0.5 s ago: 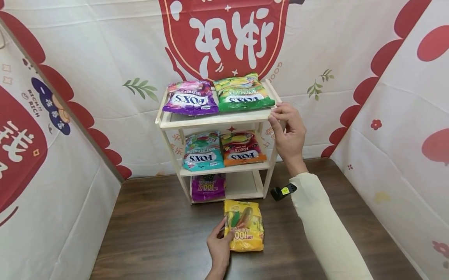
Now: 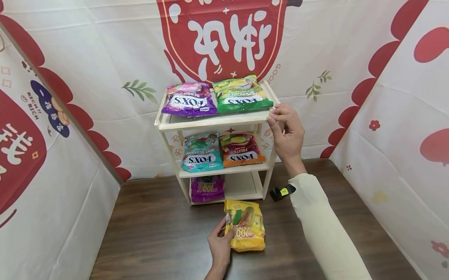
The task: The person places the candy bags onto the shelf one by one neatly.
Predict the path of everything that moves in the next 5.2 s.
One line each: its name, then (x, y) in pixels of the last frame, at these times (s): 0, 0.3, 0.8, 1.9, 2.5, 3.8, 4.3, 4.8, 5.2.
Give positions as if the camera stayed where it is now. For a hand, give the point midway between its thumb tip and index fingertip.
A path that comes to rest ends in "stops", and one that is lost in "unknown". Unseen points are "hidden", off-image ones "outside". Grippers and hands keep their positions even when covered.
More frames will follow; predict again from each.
yellow candy bag: (246, 225) (246, 217) (247, 208) (245, 195) (246, 188) (245, 190) (244, 190) (243, 190) (243, 186)
left hand: (237, 221) (239, 214) (240, 204) (240, 190) (241, 184) (241, 192) (257, 204) (255, 204) (255, 199)

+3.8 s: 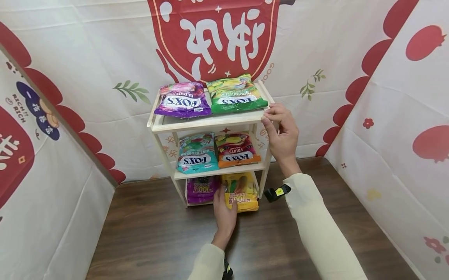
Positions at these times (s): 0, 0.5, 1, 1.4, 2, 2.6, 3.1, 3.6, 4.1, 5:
left hand: (237, 192) (253, 204) (251, 204) (251, 199) (250, 193) (252, 203) (251, 209) (251, 205) (251, 205) (223, 216)

